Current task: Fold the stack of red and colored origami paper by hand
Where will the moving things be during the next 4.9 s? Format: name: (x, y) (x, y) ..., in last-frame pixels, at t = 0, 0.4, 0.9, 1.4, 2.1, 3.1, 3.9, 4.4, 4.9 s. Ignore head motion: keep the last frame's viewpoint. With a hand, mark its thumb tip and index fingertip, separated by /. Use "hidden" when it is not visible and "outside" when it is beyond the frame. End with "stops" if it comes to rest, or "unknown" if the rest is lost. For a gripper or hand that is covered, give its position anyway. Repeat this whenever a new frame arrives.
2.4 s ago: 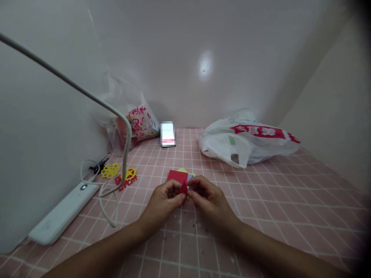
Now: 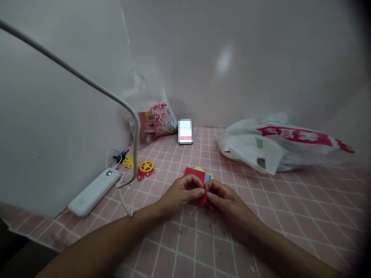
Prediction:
folded red origami paper: (203, 198) (204, 198) (203, 197) (203, 191) (204, 190) (205, 193) stops
left hand: (207, 191)/(200, 190) (207, 190)/(201, 190) (205, 187)/(199, 189) (204, 183)/(199, 184) (207, 189)/(199, 184) (205, 189)/(200, 187) (208, 192)/(200, 187) (205, 189)/(201, 180) (206, 191)/(199, 194)

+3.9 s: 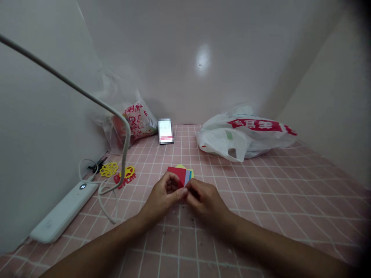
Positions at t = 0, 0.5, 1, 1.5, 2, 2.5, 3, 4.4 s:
left hand: (186, 188)/(180, 185) (183, 186)/(180, 178) (185, 187)/(179, 192) (184, 187)/(177, 192) (183, 184)/(181, 190) (183, 185)/(180, 192) (184, 184)/(181, 192) (182, 184)/(181, 188)
right hand: (185, 191)/(189, 198) (186, 185)/(188, 192) (185, 184)/(188, 191) (183, 190)/(189, 197) (184, 189)/(189, 196) (183, 191)/(188, 199) (181, 188)/(188, 195) (185, 182)/(187, 191)

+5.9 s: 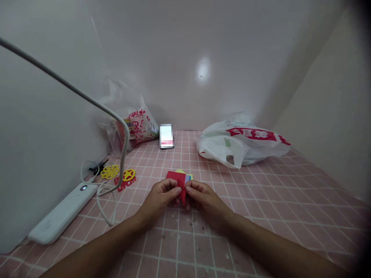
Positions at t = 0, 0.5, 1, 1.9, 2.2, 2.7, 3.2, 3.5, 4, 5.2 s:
left hand: (183, 188)/(180, 191) (184, 190)/(179, 190) (184, 190)/(179, 190) (188, 194)/(182, 192) (186, 192)/(181, 191) (184, 191)/(182, 189) (185, 193)/(181, 190) stops

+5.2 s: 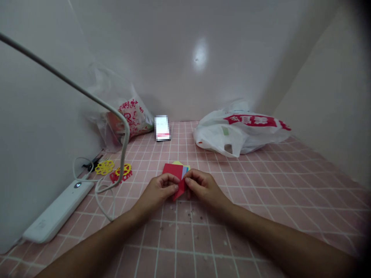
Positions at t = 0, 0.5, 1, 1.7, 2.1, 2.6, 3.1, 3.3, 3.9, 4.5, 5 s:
folded red origami paper: (180, 189) (180, 187) (179, 185) (179, 182) (179, 181) (179, 183) (180, 186) (180, 185) (180, 189) (178, 188) (180, 185)
left hand: (181, 187)/(179, 184) (182, 183)/(181, 184) (181, 181)/(178, 182) (179, 181)/(182, 181) (178, 179)/(181, 182) (178, 180)/(180, 185) (179, 181)/(179, 188) (179, 182)/(179, 186) (179, 188)/(177, 186) (179, 191)/(178, 185) (182, 185)/(178, 186)
right hand: (185, 179)/(188, 186) (185, 177)/(184, 186) (183, 187)/(181, 191) (186, 180)/(184, 181) (182, 180)/(185, 185) (182, 181)/(182, 181) (182, 181)/(184, 188) (183, 182)/(182, 190) (181, 188)/(181, 195) (182, 185)/(180, 193) (183, 181)/(182, 184)

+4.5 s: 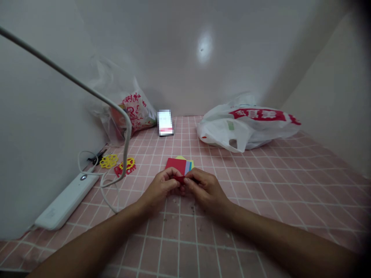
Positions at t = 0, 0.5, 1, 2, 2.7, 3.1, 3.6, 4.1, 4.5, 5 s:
folded red origami paper: (181, 181) (183, 179) (186, 177) (185, 180) (184, 180) (182, 178) (182, 180) (182, 179) (182, 173) (183, 177)
left hand: (182, 184)/(181, 179) (185, 178)/(181, 180) (182, 174)/(184, 172) (182, 178)/(183, 177) (183, 180)/(182, 179) (182, 178)/(181, 179) (178, 179)/(180, 183) (179, 182)/(180, 186) (179, 175)/(182, 169) (181, 178)/(181, 177)
right hand: (185, 178)/(183, 186) (186, 174)/(185, 178) (188, 171)/(190, 179) (190, 173)/(189, 179) (190, 174)/(190, 175) (184, 181)/(184, 183) (186, 183)/(185, 188) (186, 183)/(187, 185) (187, 174)/(188, 178) (184, 178)/(186, 179)

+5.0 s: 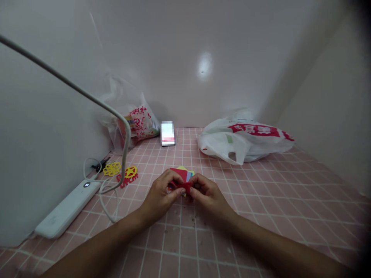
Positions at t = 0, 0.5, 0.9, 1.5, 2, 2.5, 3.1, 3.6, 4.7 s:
left hand: (184, 188)/(183, 187) (185, 190)/(183, 191) (185, 189)/(183, 191) (182, 184)/(179, 180) (186, 188)/(182, 180) (183, 184)/(181, 174) (182, 183)/(179, 175) (187, 188)/(181, 178) (183, 187)/(182, 186)
right hand: (186, 188)/(189, 189) (188, 189)/(191, 191) (189, 184)/(194, 185) (188, 187)/(186, 191) (189, 185)/(187, 191) (187, 186)/(185, 188) (188, 189)/(184, 189) (187, 190)/(182, 192) (188, 190)/(190, 195)

